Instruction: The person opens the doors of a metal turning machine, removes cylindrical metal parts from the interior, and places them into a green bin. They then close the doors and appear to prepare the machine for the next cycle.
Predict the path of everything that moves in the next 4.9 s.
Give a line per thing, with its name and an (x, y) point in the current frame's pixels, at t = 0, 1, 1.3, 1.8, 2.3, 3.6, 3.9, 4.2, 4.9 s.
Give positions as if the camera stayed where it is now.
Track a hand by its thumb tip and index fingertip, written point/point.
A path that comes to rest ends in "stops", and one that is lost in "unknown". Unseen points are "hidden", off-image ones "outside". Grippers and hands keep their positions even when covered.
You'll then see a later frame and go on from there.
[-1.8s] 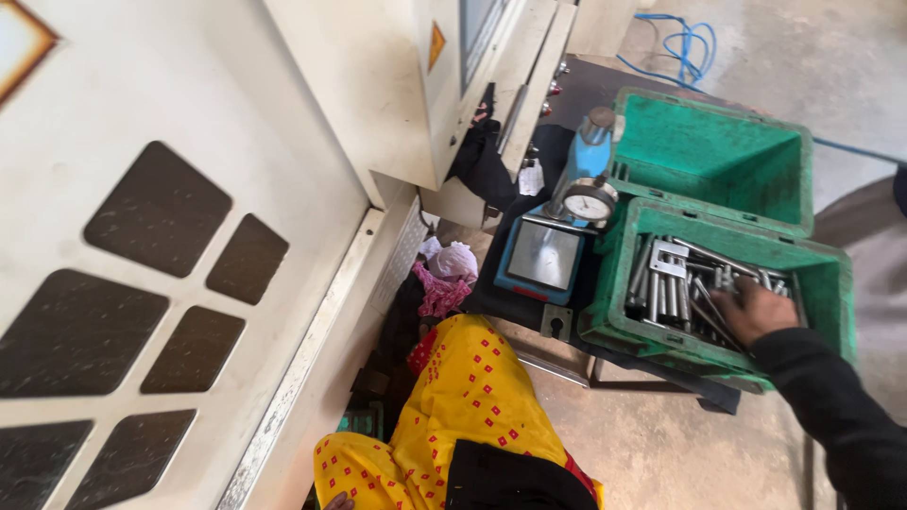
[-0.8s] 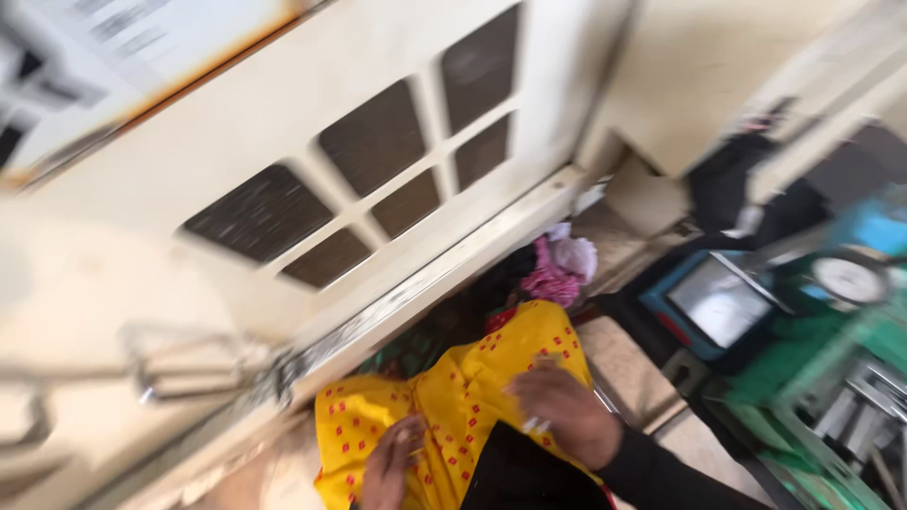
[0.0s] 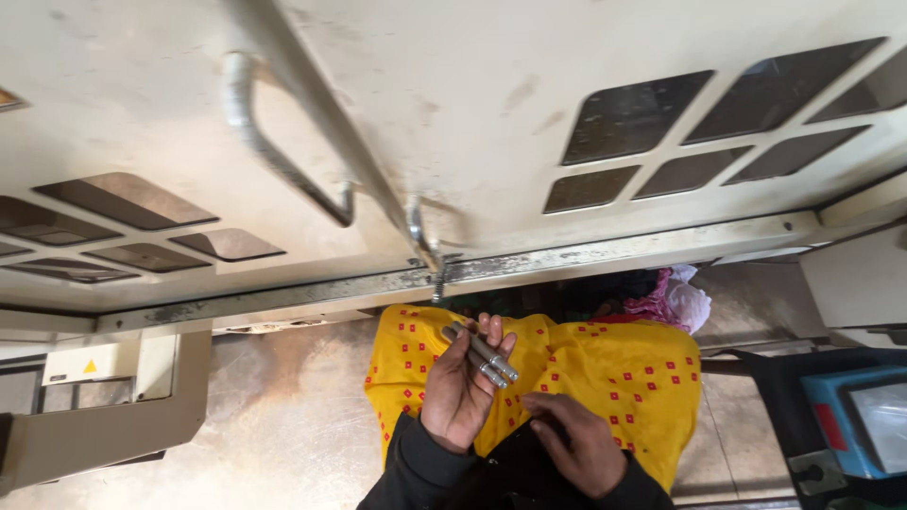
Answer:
cylindrical steel rod: (473, 356) (438, 362) (350, 389) (306, 231) (314, 237) (267, 219) stops
cylindrical steel rod: (489, 354) (462, 389) (504, 355) (438, 258) (441, 246) (475, 228) stops
cream sliding machine door with long white handle: (170, 163) (170, 163) (170, 163) (173, 150) (167, 157) (113, 159) stops
cream sliding machine door with small chrome handle: (624, 113) (624, 113) (624, 113) (621, 82) (631, 81) (608, 58) (599, 74) stops
left hand: (460, 332)/(471, 325) (440, 367)/(450, 351) (375, 381)/(395, 365) (331, 216)/(336, 177) (343, 217)/(350, 208) (255, 191)/(277, 181) (244, 198)/(268, 184) stops
right hand: (536, 427)/(531, 398) (459, 405)/(455, 375) (490, 355)/(476, 355) (423, 252)/(406, 236) (430, 243)/(420, 246) (454, 216)/(455, 230) (448, 218)/(449, 226) stops

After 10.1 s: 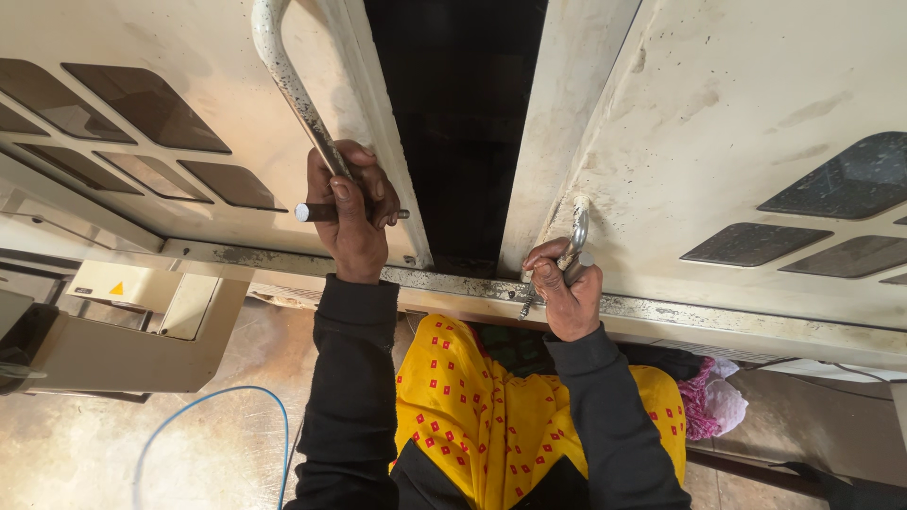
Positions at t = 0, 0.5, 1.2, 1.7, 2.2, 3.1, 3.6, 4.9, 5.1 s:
cylindrical steel rod: (347, 213) (346, 215) (340, 217) (340, 217) (342, 219) (352, 215) (360, 226) (356, 208) (385, 189)
cylindrical steel rod: (563, 278) (562, 280) (560, 280) (560, 280) (558, 280) (581, 268) (574, 267) (563, 268) (563, 269)
cream sliding machine door with long white handle: (181, 98) (181, 100) (190, 104) (192, 104) (191, 102) (182, 100) (189, 98) (225, 111) (225, 104)
cream sliding machine door with small chrome handle: (757, 144) (758, 145) (760, 151) (761, 151) (766, 149) (777, 150) (787, 151) stops
left hand: (338, 182)/(365, 162) (333, 184)/(363, 162) (325, 188)/(355, 164) (324, 190)/(355, 164) (327, 187)/(355, 165) (346, 178)/(374, 162) (361, 186)/(389, 164) (376, 159)/(402, 118) (402, 130)/(441, 121)
right hand: (544, 264)/(532, 265) (544, 265)/(531, 265) (540, 268)/(528, 267) (537, 266)/(526, 267) (538, 266)/(528, 266) (583, 238)/(543, 249) (573, 245)/(539, 256) (555, 256)/(523, 262) (558, 259)/(525, 264)

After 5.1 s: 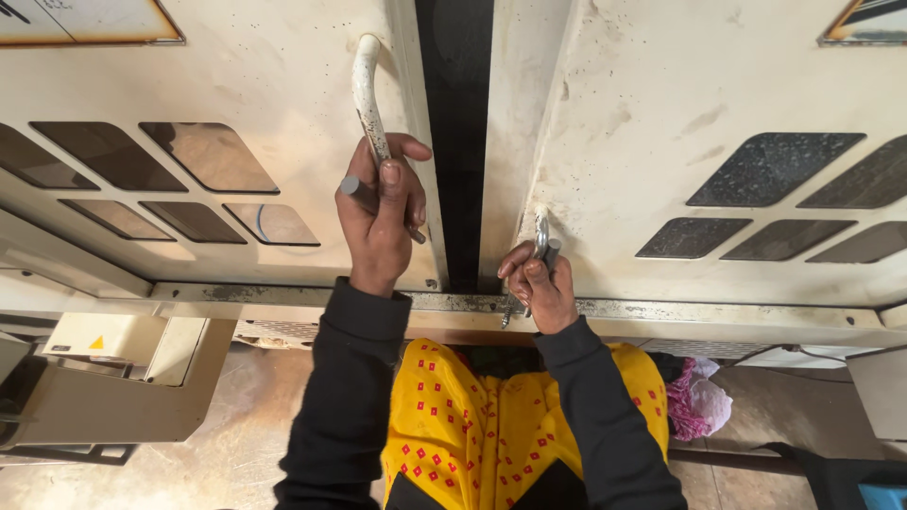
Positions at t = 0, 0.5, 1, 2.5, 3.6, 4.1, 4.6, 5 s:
cylindrical steel rod: (377, 208) (378, 215) (378, 216) (362, 221) (368, 219) (376, 217) stops
cream sliding machine door with long white handle: (234, 142) (250, 140) (248, 142) (283, 154) (265, 157) (258, 165) stops
cream sliding machine door with small chrome handle: (714, 150) (698, 155) (701, 154) (712, 180) (705, 175) (696, 172) stops
left hand: (390, 155)/(422, 146) (388, 171)/(416, 157) (389, 173)/(416, 158) (371, 180)/(392, 164) (378, 176)/(396, 157) (385, 176)/(409, 159) stops

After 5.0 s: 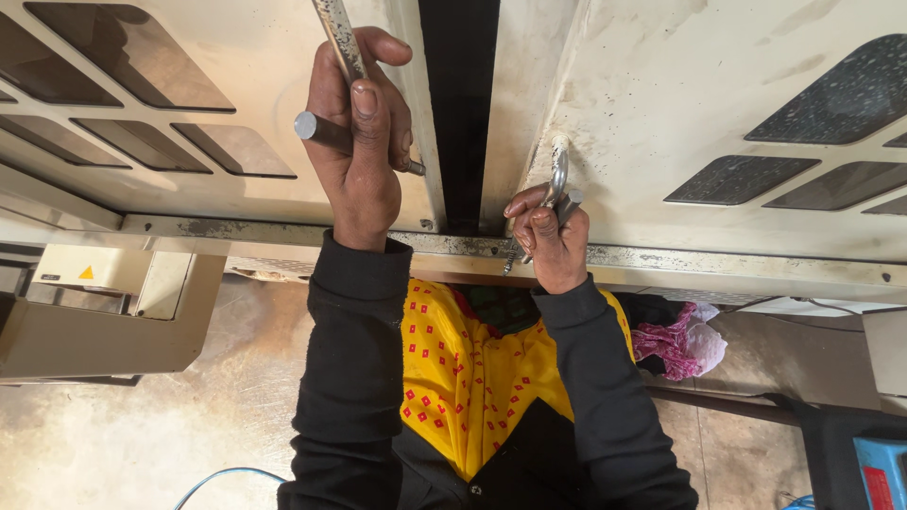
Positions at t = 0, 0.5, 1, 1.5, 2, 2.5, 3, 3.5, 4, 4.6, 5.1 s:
cylindrical steel rod: (354, 143) (354, 145) (358, 144) (355, 143) (361, 141) (364, 142) (363, 141) (362, 141) (361, 144) (367, 143) (355, 125)
left hand: (361, 87)/(394, 66) (367, 88)/(400, 67) (368, 91)/(403, 68) (375, 88)/(407, 67) (386, 84)/(413, 64) (389, 86)/(416, 64) (388, 87)/(414, 65) (387, 86)/(413, 64) (388, 88)/(413, 67) (392, 89)/(418, 66) (386, 78)/(408, 72)
right hand: (543, 212)/(514, 214) (541, 213)/(513, 214) (542, 214)/(515, 213) (545, 215)/(517, 214) (549, 216)/(521, 216) (551, 216)/(524, 215) (550, 215)/(524, 214) (550, 213)/(523, 213) (549, 215)/(523, 215) (551, 215)/(524, 216) (559, 213)/(538, 220)

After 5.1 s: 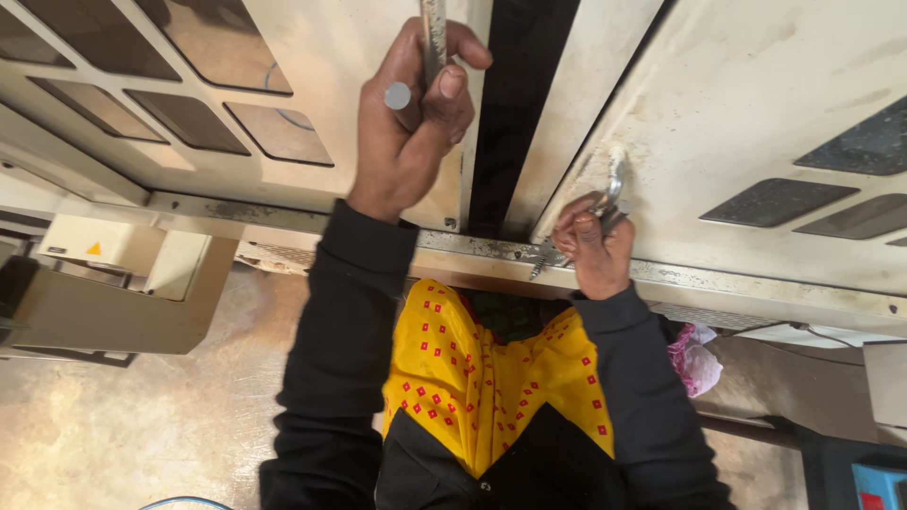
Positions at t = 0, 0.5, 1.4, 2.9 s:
cylindrical steel rod: (412, 116) (173, 99) (279, 130) (313, 181)
cylindrical steel rod: (592, 234) (772, 262) (477, 229) outside
cream sliding machine door with long white handle: (244, 68) (123, 71) outside outside
cream sliding machine door with small chrome handle: (772, 125) outside hidden hidden
left hand: (452, 72)/(469, 70) (134, 19)/(183, 29) (283, 104)/(293, 96) (312, 197)/(312, 166)
right hand: (588, 221)/(564, 227) (790, 226)/(756, 232) (481, 243)/(465, 232) outside

